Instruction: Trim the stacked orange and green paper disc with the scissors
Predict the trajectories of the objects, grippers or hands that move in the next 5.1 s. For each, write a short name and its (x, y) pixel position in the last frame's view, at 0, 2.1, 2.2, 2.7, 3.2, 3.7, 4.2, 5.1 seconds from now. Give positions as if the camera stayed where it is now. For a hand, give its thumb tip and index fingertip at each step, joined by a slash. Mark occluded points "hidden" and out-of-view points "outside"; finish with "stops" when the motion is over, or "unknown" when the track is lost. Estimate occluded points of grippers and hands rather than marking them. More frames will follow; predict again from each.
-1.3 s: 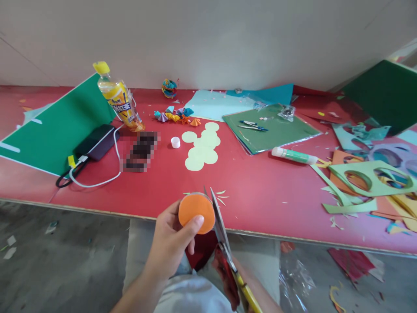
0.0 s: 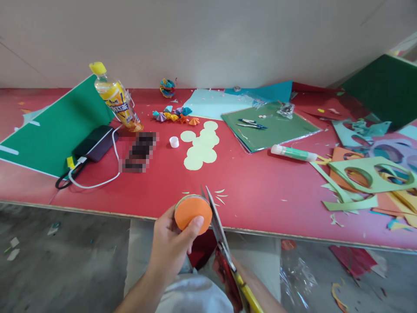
left hand: (199, 213)/(195, 214) (199, 221)/(194, 213) (198, 220)/(194, 213) (199, 222)/(196, 215) (197, 221)/(195, 215) (194, 223)/(194, 212) (200, 215)/(196, 210) (202, 216)/(198, 212)

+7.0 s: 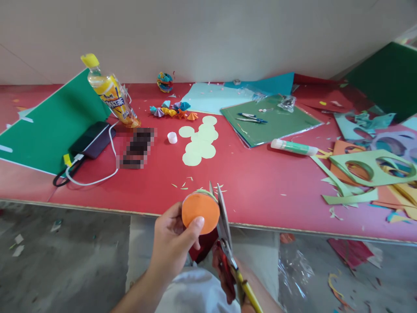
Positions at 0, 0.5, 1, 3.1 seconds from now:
right hand: (245, 302)/(215, 271) (224, 298)/(218, 277) (224, 291)/(217, 275) (222, 279)/(225, 289)

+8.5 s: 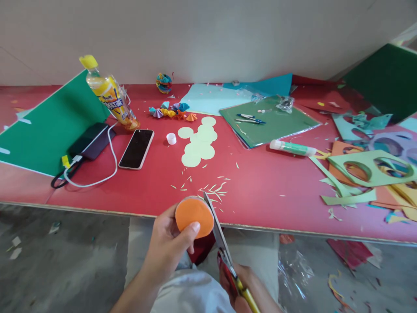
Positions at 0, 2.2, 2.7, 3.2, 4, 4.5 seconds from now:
large scissors with yellow and red handles: (226, 259) hidden (218, 250) (217, 259) (220, 256) (221, 254)
left hand: (198, 219)/(198, 213) (190, 211)/(192, 210) (192, 215)/(190, 208) (190, 218)/(189, 213) (189, 216)/(186, 208) (188, 214)/(186, 205)

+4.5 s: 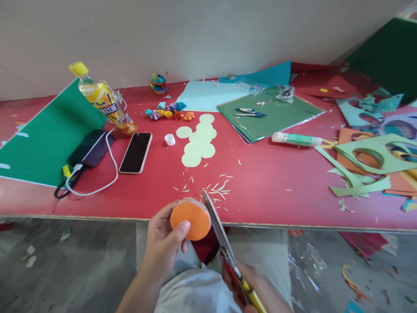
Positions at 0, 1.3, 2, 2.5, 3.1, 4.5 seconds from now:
left hand: (191, 218)/(188, 209) (189, 215)/(184, 206) (186, 214)/(183, 204) (188, 211)/(186, 200) (189, 211)/(182, 201) (187, 213)/(180, 200)

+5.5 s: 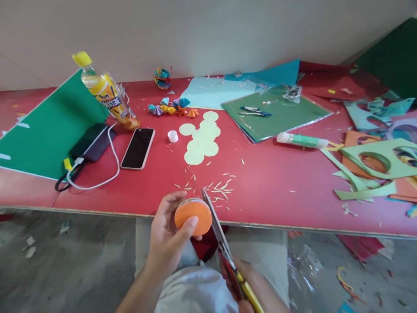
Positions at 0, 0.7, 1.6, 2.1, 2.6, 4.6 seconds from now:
stacked orange and green paper disc: (193, 217) (192, 215) (191, 216) (192, 214) (156, 182) (149, 181)
large scissors with yellow and red handles: (225, 251) (225, 253) (228, 254) (231, 252) (305, 213) (284, 194)
left hand: (193, 216)/(184, 196) (192, 212)/(184, 200) (191, 213)/(179, 197) (194, 215)/(184, 198) (162, 197)/(166, 183) (178, 180)/(182, 179)
right hand: (224, 297)/(219, 282) (235, 305)/(219, 256) (228, 288)/(223, 285) (233, 280)/(229, 280) (289, 222)/(292, 229) (289, 207)/(291, 199)

